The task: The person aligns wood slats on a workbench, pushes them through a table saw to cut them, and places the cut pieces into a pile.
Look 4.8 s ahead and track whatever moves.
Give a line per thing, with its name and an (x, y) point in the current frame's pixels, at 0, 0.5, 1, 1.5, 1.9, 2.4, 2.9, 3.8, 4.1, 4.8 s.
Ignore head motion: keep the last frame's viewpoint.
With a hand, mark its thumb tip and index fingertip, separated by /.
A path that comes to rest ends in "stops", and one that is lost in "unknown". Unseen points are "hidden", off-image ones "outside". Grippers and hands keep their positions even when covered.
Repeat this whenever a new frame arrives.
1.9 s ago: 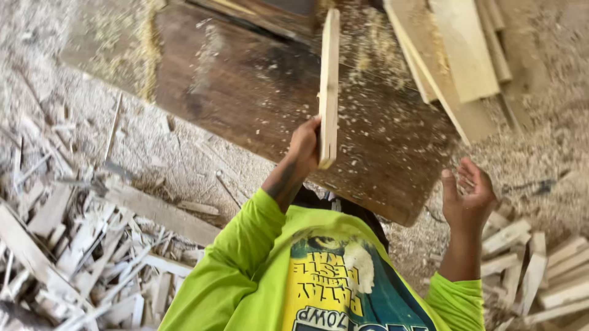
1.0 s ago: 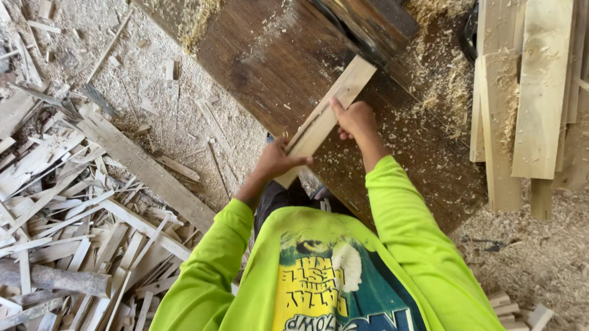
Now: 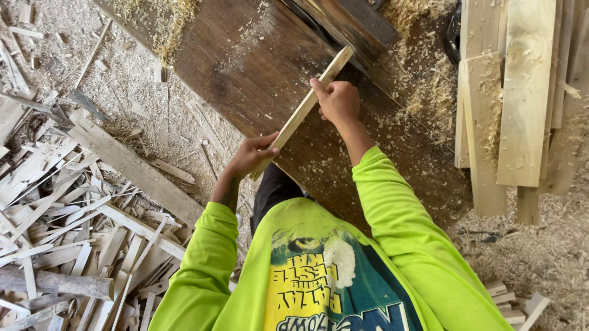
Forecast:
pale wood slat with dark split: (302, 112) (308, 103) (304, 95) (285, 73) (277, 62) (270, 56) (262, 105) (301, 84) (289, 70) (275, 49)
left hand: (278, 152)/(279, 136) (281, 153)/(276, 133) (289, 136)/(279, 118) (268, 113)/(259, 98) (262, 103)/(252, 86) (257, 93)/(246, 74) (263, 133)/(252, 113) (298, 110)/(289, 90) (285, 98)/(274, 77) (269, 83)/(260, 64)
right hand: (312, 81)/(322, 103) (322, 88)/(327, 108) (330, 74)/(326, 97) (308, 52)/(303, 77) (299, 39)/(295, 65) (294, 29)/(293, 53) (266, 106)/(250, 86) (325, 64)/(322, 85) (310, 51)/(308, 72) (292, 37)/(293, 60)

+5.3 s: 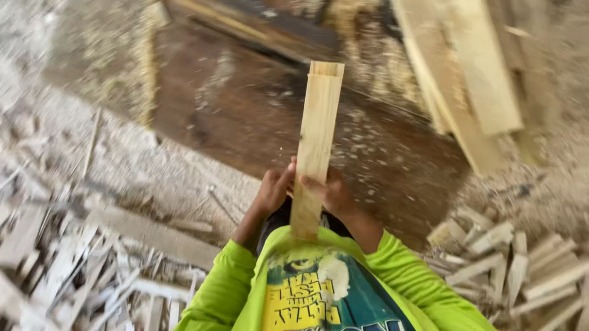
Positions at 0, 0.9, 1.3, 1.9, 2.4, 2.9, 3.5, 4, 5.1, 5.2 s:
narrow pale wood slat: (451, 97) (451, 97) (402, 128) (295, 138) (272, 121) (248, 107) (240, 103) (262, 147) (278, 118) (272, 115)
left hand: (294, 168)/(299, 180) (415, 116)/(411, 117) (398, 160)/(383, 139) (300, 168)/(277, 145) (276, 139)/(263, 125) (251, 125)/(238, 111) (242, 117)/(228, 103) (251, 175)/(241, 162) (277, 147)/(263, 132) (271, 145)/(257, 130)
right hand: (304, 179)/(300, 162) (463, 170)/(498, 155) (377, 210)/(372, 199) (324, 152)/(328, 154) (285, 91)/(288, 107) (257, 77)/(263, 94) (248, 70)/(256, 88) (247, 154)/(234, 143) (289, 97)/(291, 115) (283, 94)/(285, 113)

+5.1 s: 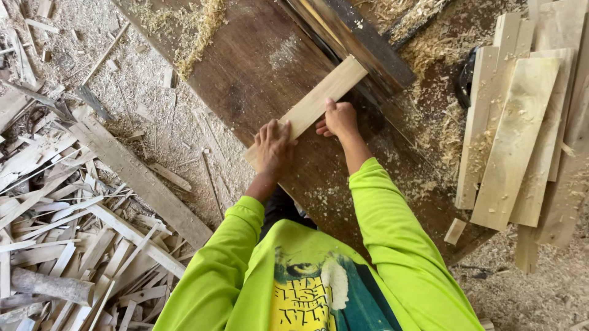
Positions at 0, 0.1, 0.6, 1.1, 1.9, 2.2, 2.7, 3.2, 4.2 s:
narrow pale wood slat: (306, 111) (301, 106) (287, 89) (278, 61) (455, 277) outside outside outside hidden
wide yellowish wood slat: (515, 143) (515, 143) (515, 143) (515, 143) (515, 143) (515, 143) (488, 184) (339, 185) (331, 135)
left hand: (296, 142)/(288, 121) (291, 137)/(284, 116) (275, 110)/(267, 90) (262, 104)/(254, 84) (369, 235)/(367, 220) (455, 209)/(434, 192) (478, 231)/(471, 203) (304, 230)/(301, 196) (313, 169)/(305, 147)
right hand: (329, 97)/(323, 115) (324, 92)/(318, 110) (305, 66)/(301, 87) (299, 54)/(301, 76) (446, 302)/(440, 286) outside outside (443, 245)/(440, 240) (355, 118)/(351, 134)

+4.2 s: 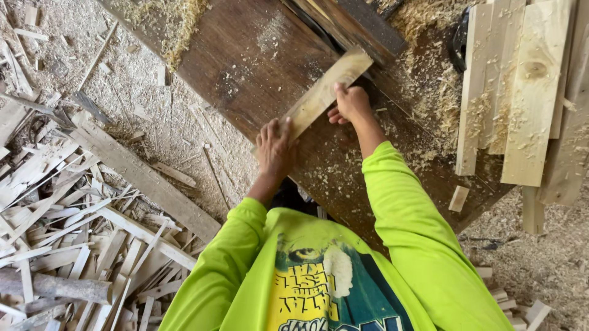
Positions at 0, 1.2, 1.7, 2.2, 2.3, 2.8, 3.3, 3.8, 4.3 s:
wide yellowish wood slat: (315, 103) (287, 73) (279, 68) (294, 117) (304, 118) (307, 98) (287, 85) (281, 74) (290, 159)
left hand: (299, 139)/(289, 116) (273, 101)/(259, 82) (268, 95)/(254, 79) (279, 136)/(269, 107) (293, 133)/(283, 109) (305, 122)/(288, 102) (285, 105)/(268, 84) (277, 87)/(260, 68) (287, 167)/(287, 150)
right hand: (337, 82)/(335, 101) (303, 44)/(303, 66) (287, 36)/(293, 54) (292, 121)/(283, 98) (315, 109)/(322, 103) (333, 73)/(328, 93) (310, 55)/(308, 77) (301, 41)/(301, 60) (306, 172)/(306, 126)

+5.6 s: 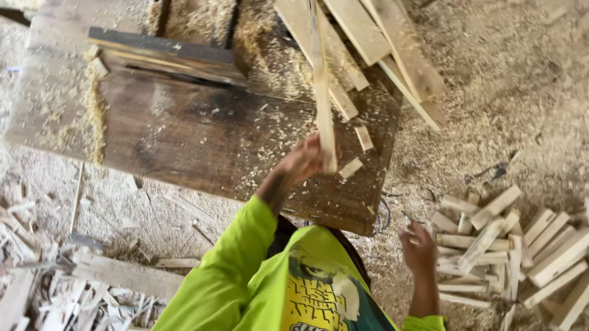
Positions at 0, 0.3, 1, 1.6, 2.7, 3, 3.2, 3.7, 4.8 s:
wide pale wood slat with round knot: (321, 87) (255, 151) (216, 152) (206, 139) (183, 126) (176, 133) (192, 154) (214, 139) (186, 125)
left hand: (325, 149)/(335, 140) (260, 216)/(270, 199) (227, 181)/(212, 170) (214, 168)/(202, 159) (191, 157)/(178, 148) (198, 162)/(193, 161) (198, 180)/(185, 175) (221, 159)/(204, 150) (195, 150)/(179, 143)
right hand: (401, 233)/(413, 224) (367, 177)/(374, 167) (231, 125)/(243, 137) (217, 113)/(225, 126) (194, 103)/(203, 116) (172, 132)/(182, 116) (192, 162)/(175, 153) (224, 112)/(234, 125) (186, 104)/(197, 114)

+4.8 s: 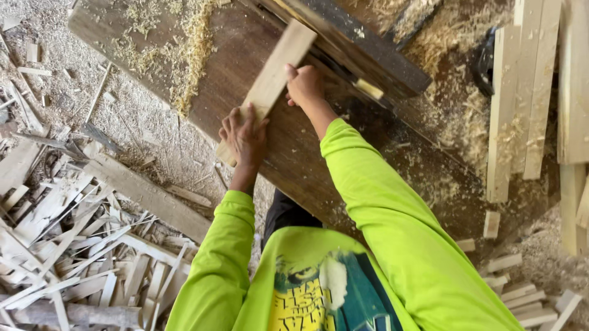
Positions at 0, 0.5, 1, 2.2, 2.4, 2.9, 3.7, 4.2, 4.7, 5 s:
wide pale wood slat with round knot: (267, 92) (327, 226) (515, 329) (503, 279) stops
tan wood slat with rough edge: (583, 153) (583, 153) (583, 153) (403, 193) (358, 181) (320, 150) (295, 112) (288, 104) (294, 166) (318, 146)
left hand: (264, 126)/(248, 109) (326, 259)/(331, 238) (442, 257)/(448, 231) (249, 216)/(248, 207) (358, 224)/(333, 192) (311, 187)/(297, 164) (289, 149)/(276, 127) (283, 139)/(268, 118) (283, 189)/(267, 162) (318, 177)/(311, 159)
right hand: (282, 68)/(287, 86) (345, 266)/(343, 219) outside (400, 276)/(402, 248) (349, 258)/(361, 237) (349, 132)/(345, 144) (321, 87)/(318, 110) (310, 76)/(309, 98) (288, 174)/(272, 150) (347, 138)/(353, 156)

